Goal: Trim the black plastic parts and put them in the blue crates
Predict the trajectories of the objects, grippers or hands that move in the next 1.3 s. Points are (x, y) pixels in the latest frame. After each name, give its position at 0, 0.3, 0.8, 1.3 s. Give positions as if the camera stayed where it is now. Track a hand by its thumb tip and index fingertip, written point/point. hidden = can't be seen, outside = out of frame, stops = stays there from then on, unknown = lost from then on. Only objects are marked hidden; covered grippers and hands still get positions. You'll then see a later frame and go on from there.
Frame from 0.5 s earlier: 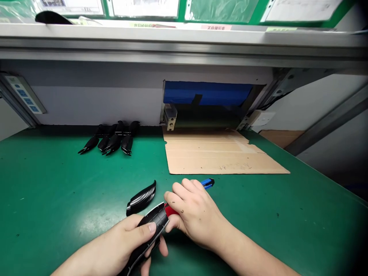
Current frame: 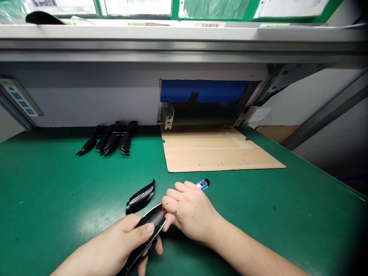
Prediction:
stack of black plastic blades: (145, 236) (144, 237) (141, 227) (142, 213)
blue utility knife: (200, 187) (198, 189) (188, 193) (201, 185)
left hand: (154, 219)/(161, 248) (153, 220)/(157, 245) (148, 206)/(148, 233) (146, 199)/(146, 223)
right hand: (157, 213)/(173, 211) (156, 218)/(171, 213) (158, 246)/(161, 223) (158, 215)/(170, 199)

